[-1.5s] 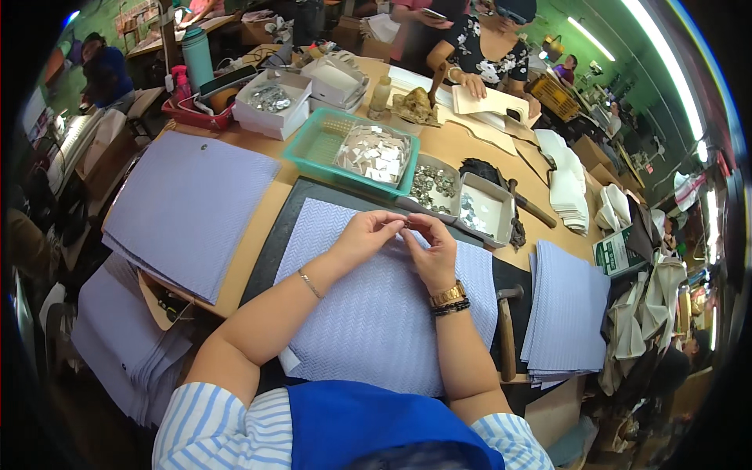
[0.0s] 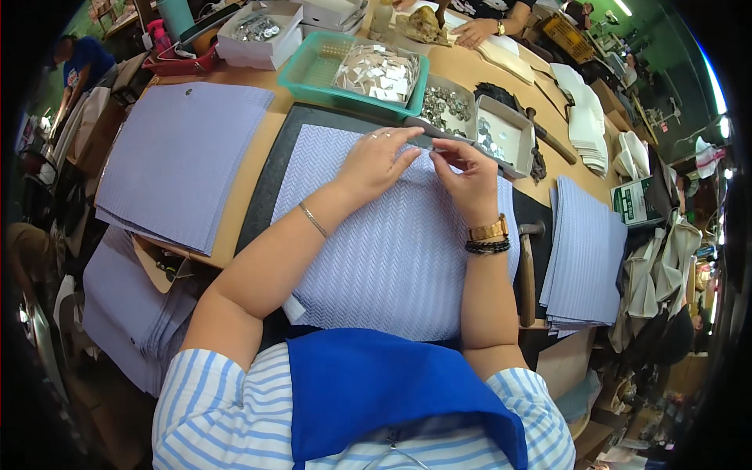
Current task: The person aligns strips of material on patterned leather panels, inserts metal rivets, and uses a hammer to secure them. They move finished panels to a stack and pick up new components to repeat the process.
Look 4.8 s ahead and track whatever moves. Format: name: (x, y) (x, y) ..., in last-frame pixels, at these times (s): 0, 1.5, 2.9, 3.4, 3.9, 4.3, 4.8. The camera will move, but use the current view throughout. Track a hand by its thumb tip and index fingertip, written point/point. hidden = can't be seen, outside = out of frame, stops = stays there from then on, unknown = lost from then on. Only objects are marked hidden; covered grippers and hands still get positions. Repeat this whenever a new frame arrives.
metal snap fastener: (430, 150) (424, 159) (420, 165) (418, 170) (419, 169) hidden hidden
left hand: (416, 153)/(417, 139) (411, 153)/(411, 134) (411, 167)/(422, 147) (405, 170)/(419, 159) (405, 171)/(413, 161) (408, 162)/(416, 159) (412, 247)/(409, 243)
right hand: (433, 157)/(436, 144) (430, 164)/(430, 155) (427, 173)/(428, 157) (429, 175)/(427, 162) (429, 174)/(428, 164) (450, 172)/(452, 161) (470, 247)/(467, 245)

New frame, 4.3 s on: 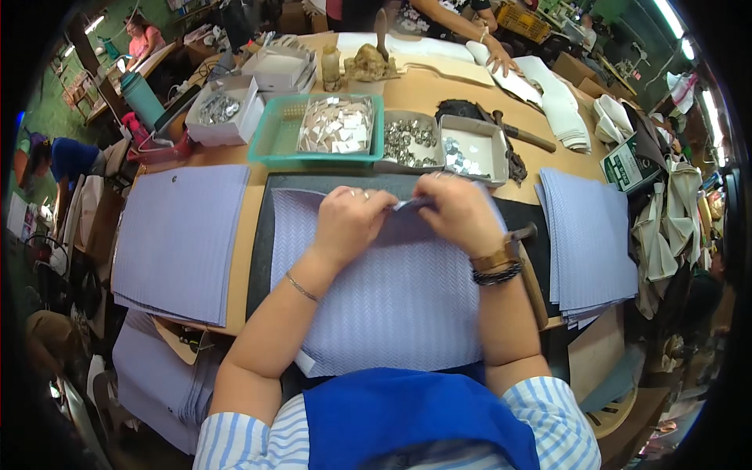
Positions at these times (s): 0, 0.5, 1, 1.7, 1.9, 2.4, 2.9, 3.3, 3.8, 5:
small white backing square: hidden hidden (386, 133) (376, 135) (406, 238) (408, 255) (401, 266) (399, 268) (397, 270) hidden
left hand: (382, 207)/(387, 202) (405, 285)/(401, 281) (405, 301)/(403, 278) (387, 338)/(405, 300) (393, 339)/(401, 294) (393, 269)/(395, 247) (394, 264)/(392, 248) (393, 265)/(388, 248) (389, 262)/(384, 247) (404, 272)/(400, 267)
right hand: (422, 206)/(421, 195) (461, 270)/(458, 269) (389, 143)/(390, 137) (378, 140)/(378, 136) (409, 234)/(404, 228) (416, 251)/(411, 246) (407, 262)/(407, 256) (405, 266)/(410, 259) (404, 265)/(404, 256) (470, 169)/(474, 165)

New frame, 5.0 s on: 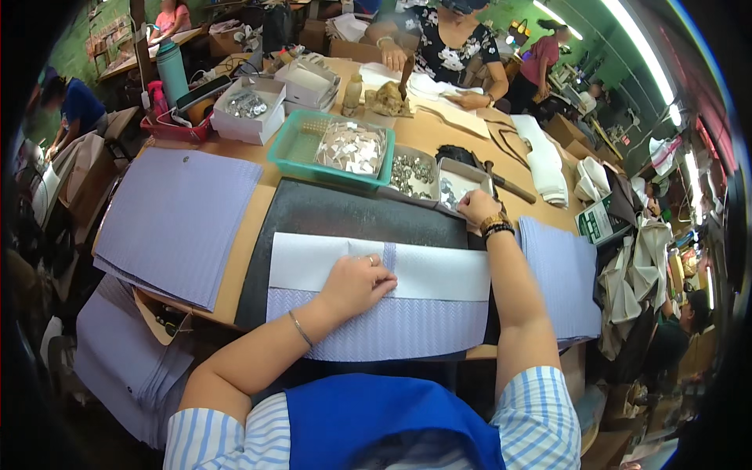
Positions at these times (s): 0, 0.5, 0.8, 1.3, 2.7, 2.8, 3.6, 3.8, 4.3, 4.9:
wooden-handled hammer: (497, 297) (497, 297) (497, 297) (497, 297) (497, 297) (497, 297) (497, 297) (497, 297) (497, 297) (523, 295)
small metal washer: hidden hidden hidden (465, 180) hidden hidden (388, 279) stops
left hand: (393, 286)/(389, 281) (391, 283)/(390, 279) (390, 282)/(389, 278) (391, 283)/(387, 281) (392, 287)/(387, 283) (392, 287)/(388, 282) (385, 291)/(394, 255) (384, 290)/(395, 251) (383, 283)/(390, 267) (386, 283)/(387, 277)
right hand: (457, 209)/(460, 206) (461, 199)/(464, 197) (453, 204)/(457, 200) (465, 181)/(463, 177) (609, 378)/(610, 381) (603, 382)/(604, 382) (394, 291)/(390, 283) (396, 289)/(394, 276) (393, 286)/(398, 260) (512, 303)/(520, 295)

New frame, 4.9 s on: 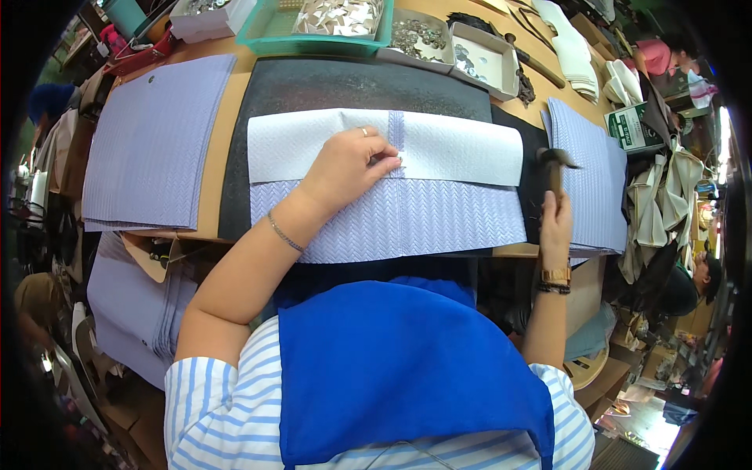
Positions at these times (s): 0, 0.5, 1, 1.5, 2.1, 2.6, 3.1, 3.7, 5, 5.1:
lavender woven leather panel: (388, 184) (384, 185) (381, 185) (377, 186) (376, 188) (387, 180) (366, 147) (164, 149) (152, 138) (152, 138)
lavender woven leather panel: (590, 176) (590, 176) (590, 176) (590, 176) (590, 176) (590, 176) (590, 176) (589, 174) (365, 177) (360, 179)
wooden-handled hammer: (555, 188) (469, 180) (452, 175) (435, 166) (451, 173) (552, 170) (572, 177) stops
metal snap fastener: hidden hidden hidden hidden hidden hidden (393, 67) (167, 80) (153, 71) (153, 71)
left hand: (394, 163)/(394, 155) (389, 161)/(387, 156) (390, 162)/(388, 155) (399, 175)/(392, 107) (390, 179)/(389, 98) (301, 114)/(301, 104) (288, 131)/(286, 113) (143, 151)/(115, 136) (270, 183)/(265, 147) (250, 181)/(244, 146)
right hand: (542, 195)/(550, 188) (465, 210)/(477, 163) (459, 204)/(466, 156) (461, 194)/(447, 146) (472, 200)/(476, 151) (531, 187)/(550, 161) (445, 156)/(453, 117) (569, 187)/(584, 173) (417, 51)/(417, 46) (422, 43)/(419, 40)

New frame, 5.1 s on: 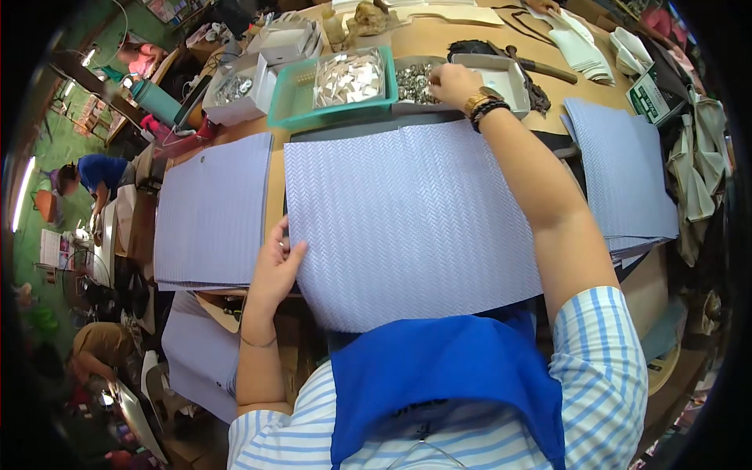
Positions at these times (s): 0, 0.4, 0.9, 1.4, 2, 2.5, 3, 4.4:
metal snap fastener: hidden (398, 131) (405, 142) (419, 127) (407, 137) (401, 142) (404, 145) (406, 137)
left hand: (308, 241)/(298, 212) (386, 152)/(387, 139) (401, 136)/(406, 134) (402, 135)/(397, 124) (396, 131)/(392, 125) (398, 140)/(391, 124) (399, 146)/(392, 128) (399, 144)/(397, 132)
right hand: (435, 84)/(433, 81) (403, 136)/(405, 124) (409, 151)/(403, 132) (420, 134)/(421, 123) (413, 147)/(412, 138) (411, 147)/(408, 142) (411, 147)/(413, 132) (417, 139)/(417, 134)

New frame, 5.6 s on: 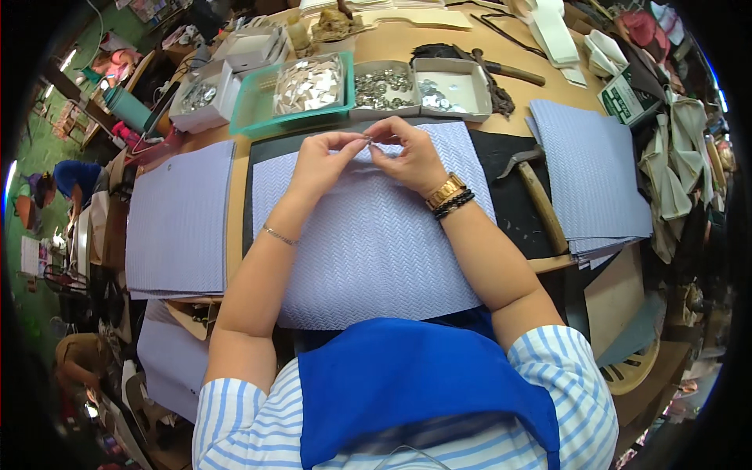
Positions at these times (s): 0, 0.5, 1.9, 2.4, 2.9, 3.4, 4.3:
metal snap fastener: (369, 140) (408, 133) hidden hidden hidden hidden hidden
thin metal blade tool: hidden hidden (499, 90) (454, 111) (452, 105) (459, 110) (394, 116)
left hand: (362, 144)/(361, 139) (363, 161)/(350, 136) (375, 167)/(353, 129) (389, 301)/(421, 276) (389, 318)/(406, 289) (376, 206)/(365, 171) (370, 137)/(370, 120)
right hand: (370, 149)/(371, 132) (397, 139)/(398, 129) (499, 92)/(503, 90) (456, 107)/(457, 101) (456, 111)/(457, 108) (458, 107)/(464, 105) (424, 137)/(425, 120)

